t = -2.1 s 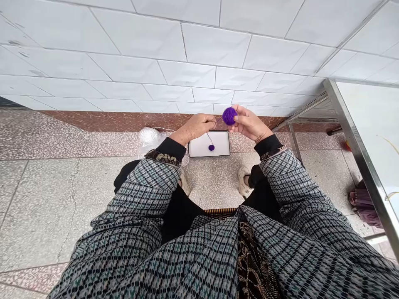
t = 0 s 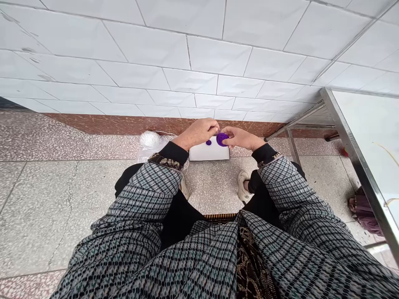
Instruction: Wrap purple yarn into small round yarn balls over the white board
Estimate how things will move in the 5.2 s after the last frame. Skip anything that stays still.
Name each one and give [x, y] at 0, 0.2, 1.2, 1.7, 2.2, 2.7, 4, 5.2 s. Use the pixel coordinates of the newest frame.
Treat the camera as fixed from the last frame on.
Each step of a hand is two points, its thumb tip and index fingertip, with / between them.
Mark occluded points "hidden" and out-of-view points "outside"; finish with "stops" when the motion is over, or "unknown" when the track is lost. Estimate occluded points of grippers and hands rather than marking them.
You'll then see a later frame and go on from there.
large purple yarn ball: [223, 139] [227, 124] [231, 121] [241, 111] [226, 136] [231, 118] [224, 131] [223, 144]
left hand: [216, 129]/[216, 134] [217, 130]/[218, 135] [221, 144]/[220, 148] [217, 137]/[217, 142] [218, 138]/[219, 142] [220, 141]/[218, 146] [217, 134]/[218, 137] [214, 134]/[213, 139]
right hand: [221, 145]/[220, 137] [224, 129]/[226, 120] [224, 123]/[231, 118] [241, 110]/[238, 106] [225, 142]/[225, 132] [225, 119]/[232, 114] [224, 137]/[224, 128] [222, 150]/[222, 140]

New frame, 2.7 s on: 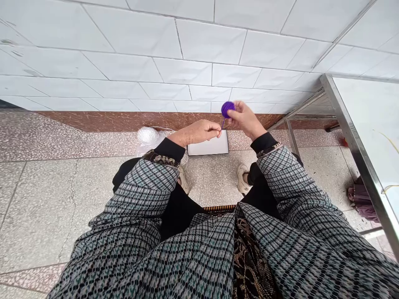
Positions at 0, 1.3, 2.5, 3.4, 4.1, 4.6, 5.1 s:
large purple yarn ball: [228, 110] [221, 124] [220, 137] [222, 124] [219, 128] [225, 117] [225, 116]
left hand: [217, 134]/[216, 139] [215, 127]/[215, 131] [211, 127]/[210, 132] [214, 125]/[215, 130] [212, 123]/[214, 128] [219, 136]/[219, 141] unknown
right hand: [222, 111]/[229, 106] [221, 129]/[221, 120] [220, 143]/[219, 133] [223, 129]/[222, 120] [217, 131]/[217, 125] [220, 114]/[226, 113] [222, 112]/[226, 110]

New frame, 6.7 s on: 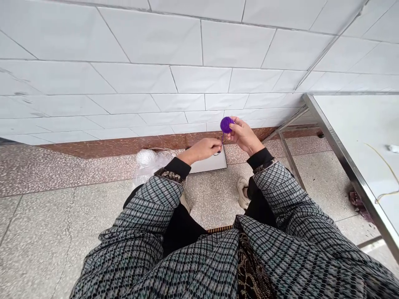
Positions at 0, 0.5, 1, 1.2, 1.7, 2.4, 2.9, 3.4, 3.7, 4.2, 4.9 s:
large purple yarn ball: [227, 125] [217, 145] [219, 133] [217, 143] [219, 128] [220, 126] [221, 130] [216, 144] [217, 135] [215, 149] [215, 150]
left hand: [220, 147]/[219, 152] [211, 136]/[211, 140] [217, 151]/[217, 157] [209, 142]/[211, 146] [213, 144]/[215, 149] [214, 147]/[213, 151] [208, 141]/[208, 145] [209, 145]/[210, 149] [208, 140]/[208, 144] [208, 142]/[210, 145] [206, 138]/[208, 142]
right hand: [224, 126]/[227, 121] [215, 147]/[213, 140] [215, 135]/[221, 128] [214, 144]/[215, 138] [216, 132]/[220, 124] [217, 131]/[221, 123] [218, 134]/[217, 126] [215, 148]/[215, 139] [217, 139]/[216, 130] [217, 154]/[212, 145] [216, 155]/[210, 146]

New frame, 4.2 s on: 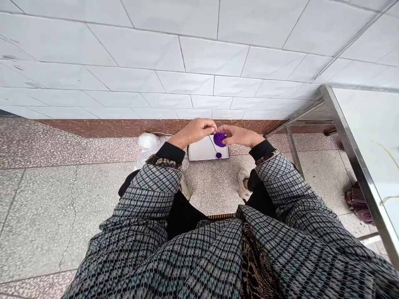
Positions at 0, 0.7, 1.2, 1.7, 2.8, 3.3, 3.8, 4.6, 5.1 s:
large purple yarn ball: [220, 139] [220, 139] [224, 122] [226, 119] [229, 115] [226, 121] [226, 129] [224, 133] [227, 118]
left hand: [213, 131]/[215, 134] [212, 127]/[213, 130] [218, 140]/[217, 144] [217, 134]/[217, 138] [218, 125]/[220, 129] [210, 119]/[213, 123] [217, 130]/[217, 134] [216, 128]/[217, 132] [221, 138]/[222, 142]
right hand: [222, 144]/[217, 135] [221, 145]/[216, 135] [220, 124]/[225, 117] [224, 123]/[225, 113] [227, 110]/[226, 110] [226, 122]/[222, 115] [223, 133]/[225, 125] [220, 134]/[220, 128] [225, 121]/[228, 112]

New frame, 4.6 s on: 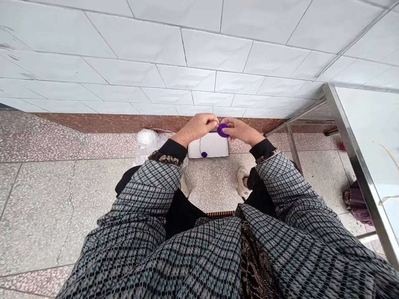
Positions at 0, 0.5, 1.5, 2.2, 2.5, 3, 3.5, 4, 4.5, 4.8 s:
large purple yarn ball: [224, 130] [228, 115] [225, 129] [228, 118] [221, 133] [226, 128] [232, 112] [228, 115] [222, 134] [222, 124]
left hand: [216, 125]/[217, 129] [221, 135]/[222, 139] [217, 129]/[219, 133] [221, 139]/[221, 143] [213, 122]/[215, 126] [219, 132]/[220, 136] [222, 137]/[223, 142] [216, 128]/[218, 133] [214, 127]/[217, 131] [216, 124]/[218, 129]
right hand: [220, 131]/[220, 125] [225, 118]/[229, 109] [222, 134]/[224, 125] [222, 119]/[230, 113] [219, 135]/[217, 127] [222, 130]/[225, 124] [227, 114]/[235, 109] [226, 118]/[229, 110] [220, 137]/[221, 129] [223, 128]/[224, 117]

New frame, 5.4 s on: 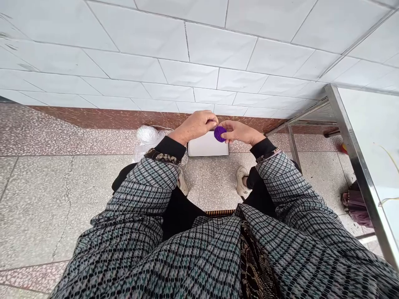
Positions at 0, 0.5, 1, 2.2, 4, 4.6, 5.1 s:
large purple yarn ball: [220, 134] [228, 116] [223, 126] [230, 116] [222, 129] [227, 117] [222, 129]
left hand: [214, 124]/[216, 128] [222, 138]/[223, 142] [214, 122]/[216, 127] [220, 141]/[220, 145] [214, 121]/[216, 125] [223, 130]/[222, 134] [214, 120]/[216, 124]
right hand: [219, 138]/[218, 130] [223, 120]/[228, 111] [223, 132]/[220, 121] [224, 118]/[231, 113] [220, 133]/[220, 127] [221, 117]/[227, 113] [219, 133]/[222, 125]

